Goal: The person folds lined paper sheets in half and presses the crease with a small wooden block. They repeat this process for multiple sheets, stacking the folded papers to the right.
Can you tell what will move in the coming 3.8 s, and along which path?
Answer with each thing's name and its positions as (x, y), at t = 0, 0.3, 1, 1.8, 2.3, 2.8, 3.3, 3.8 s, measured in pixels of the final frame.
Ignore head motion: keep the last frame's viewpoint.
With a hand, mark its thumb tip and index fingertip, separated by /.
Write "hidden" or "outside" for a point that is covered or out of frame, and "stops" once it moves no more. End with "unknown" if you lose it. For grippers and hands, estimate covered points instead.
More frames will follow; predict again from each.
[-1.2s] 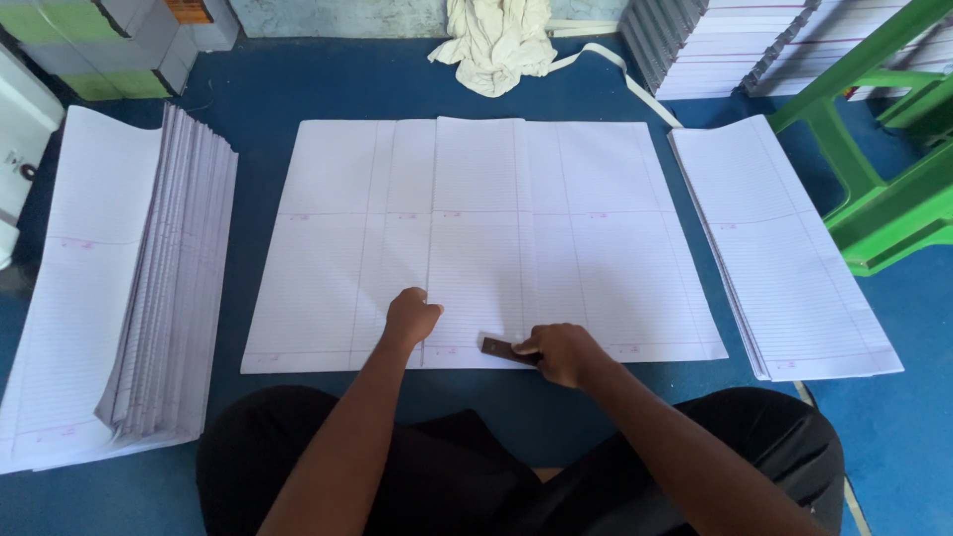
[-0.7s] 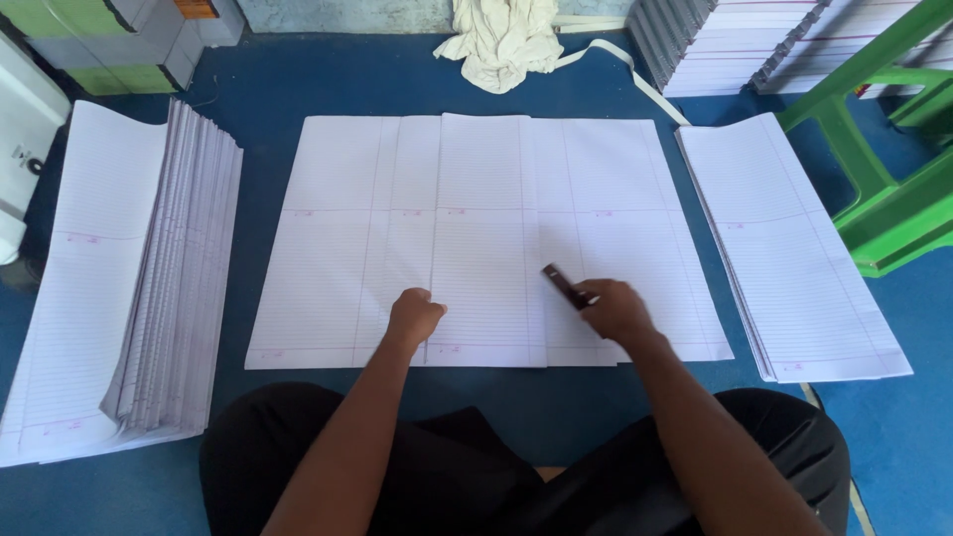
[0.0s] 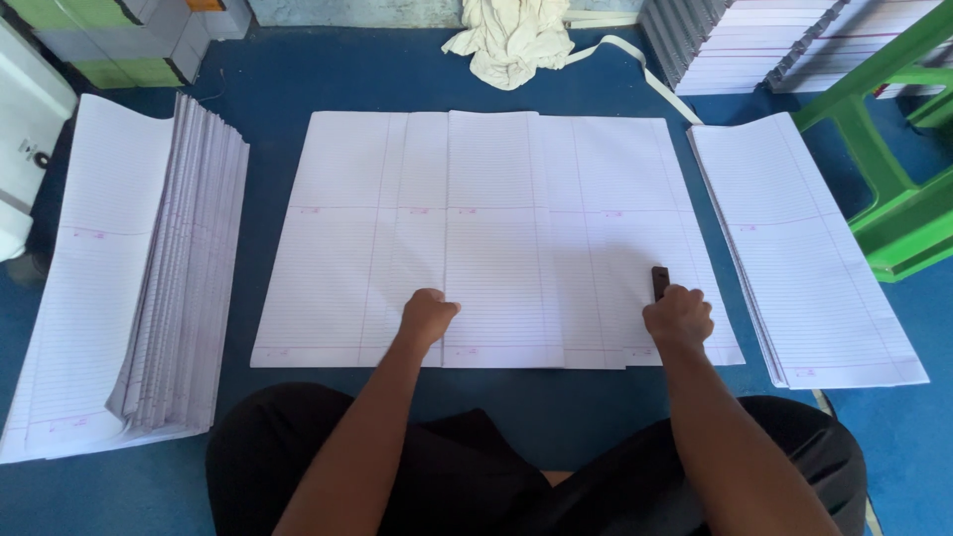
small dark wooden block: (661, 289) (667, 309) stops
folded lined paper sheet: (499, 237) (502, 237) (508, 235) (603, 207) (700, 198) (799, 235) (801, 246) (794, 252)
left hand: (456, 306)/(439, 298) (462, 305)/(448, 306) (479, 307)/(464, 305) (486, 307)/(472, 299) stops
right hand: (655, 310)/(666, 303) (582, 294)/(595, 279) (558, 280)/(562, 283) (667, 238)/(672, 230) (770, 246)/(774, 238) (869, 288)/(877, 284) (876, 289)/(893, 286) (867, 302)/(891, 305)

